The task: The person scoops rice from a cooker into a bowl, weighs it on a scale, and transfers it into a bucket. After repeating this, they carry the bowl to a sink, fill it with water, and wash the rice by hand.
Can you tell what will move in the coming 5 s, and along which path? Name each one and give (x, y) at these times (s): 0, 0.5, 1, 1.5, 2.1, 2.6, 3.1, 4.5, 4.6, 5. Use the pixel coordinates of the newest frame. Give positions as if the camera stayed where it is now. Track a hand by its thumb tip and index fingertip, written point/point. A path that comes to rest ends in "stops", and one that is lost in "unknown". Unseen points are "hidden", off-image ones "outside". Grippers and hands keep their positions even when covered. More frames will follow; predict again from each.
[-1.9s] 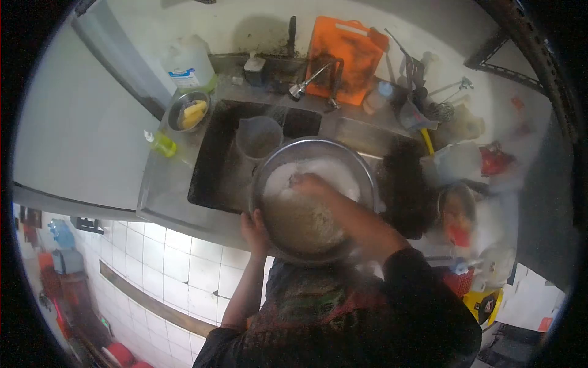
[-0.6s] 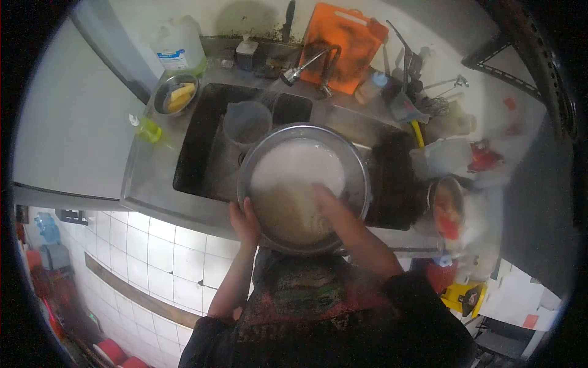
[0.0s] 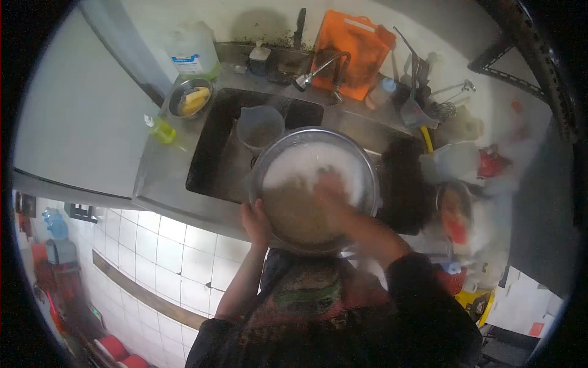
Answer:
left hand: (259, 201)/(255, 203) (263, 204)/(258, 203) (264, 205)/(257, 203) (263, 207)/(259, 207) (259, 205)/(256, 203) (261, 206)/(256, 205) (261, 205)/(258, 206) (266, 215)/(263, 216) (269, 215)/(262, 213) (267, 215)/(265, 218)
right hand: (311, 187)/(316, 173) (295, 162)/(302, 155) (291, 211)/(295, 191) (313, 188)/(314, 180) (305, 193)/(309, 184) (316, 188)/(321, 172) (337, 191)/(337, 196) (283, 193)/(287, 190) (288, 209)/(291, 197) (309, 190)/(313, 176)

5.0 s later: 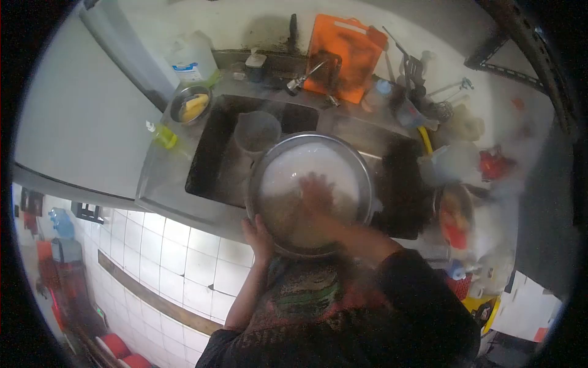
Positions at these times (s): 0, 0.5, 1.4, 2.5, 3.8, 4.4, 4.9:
right hand: (301, 193)/(305, 179) (313, 185)/(314, 182) (325, 202)/(324, 207) (315, 211)/(312, 198) (310, 189)/(310, 172) (322, 169)/(322, 149) (356, 171)/(364, 153)

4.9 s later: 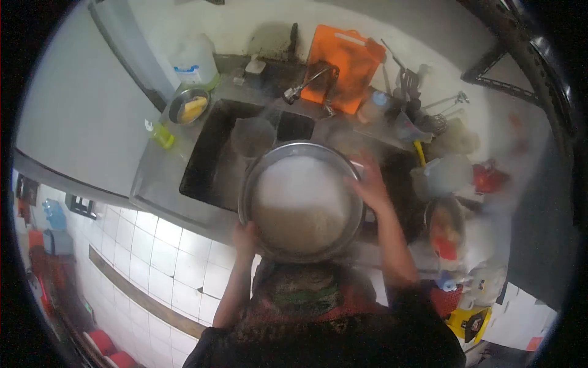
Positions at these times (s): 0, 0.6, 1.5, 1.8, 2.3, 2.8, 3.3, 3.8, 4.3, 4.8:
large metal bowl of rice: (301, 201) (310, 200) (309, 200) (312, 199) (312, 199) (314, 200) (312, 200) stops
left hand: (252, 224)/(251, 222) (254, 213)/(252, 206) (259, 203)/(260, 193) (265, 196)/(268, 191) (270, 197)/(271, 190) (278, 196)/(282, 189) (276, 195)/(277, 191) (273, 197)/(275, 191) (274, 194)/(277, 189) (274, 194)/(275, 193)
right hand: (348, 180)/(357, 163) (359, 215)/(365, 206) (357, 222)/(361, 216) (358, 223)/(361, 216) (353, 226)/(353, 224) (353, 228)/(355, 228) (351, 229)/(354, 227) (348, 230)/(358, 228) (350, 230)/(353, 226) (348, 223)/(349, 225)

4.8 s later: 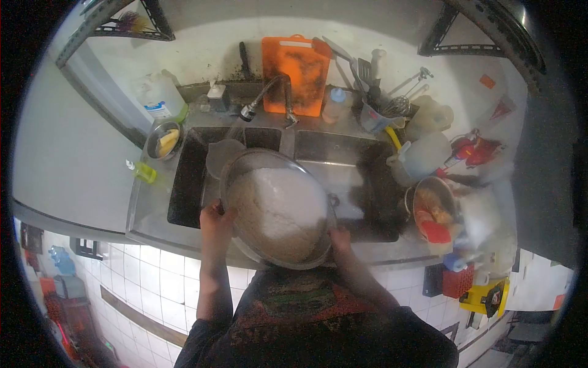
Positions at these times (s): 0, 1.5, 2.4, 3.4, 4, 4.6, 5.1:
chrome swivel faucet spout: (263, 92) (263, 92) (263, 92) (263, 92) (261, 98) (287, 105) (283, 101)
left hand: (233, 210)/(235, 209) (230, 206)/(231, 203) (235, 204)/(234, 207) (253, 255)/(256, 257) stops
right hand: (328, 225)/(330, 226) (328, 226)/(331, 222) (328, 228)/(329, 227) (348, 172)/(355, 168) (250, 108)/(250, 110) (288, 126)/(289, 122) (303, 143)/(304, 134)

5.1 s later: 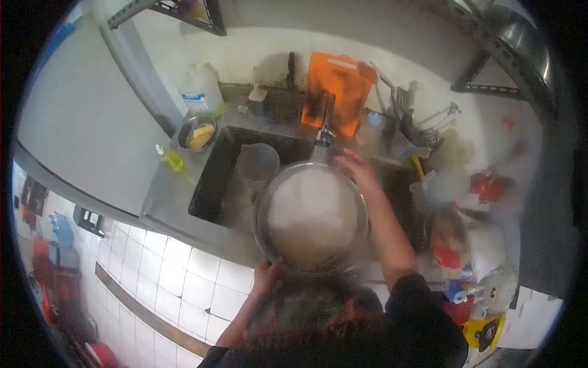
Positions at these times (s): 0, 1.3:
left hand: (279, 260)/(281, 263) (248, 264)/(249, 263)
right hand: (344, 159)/(344, 151) (460, 218)/(458, 193)

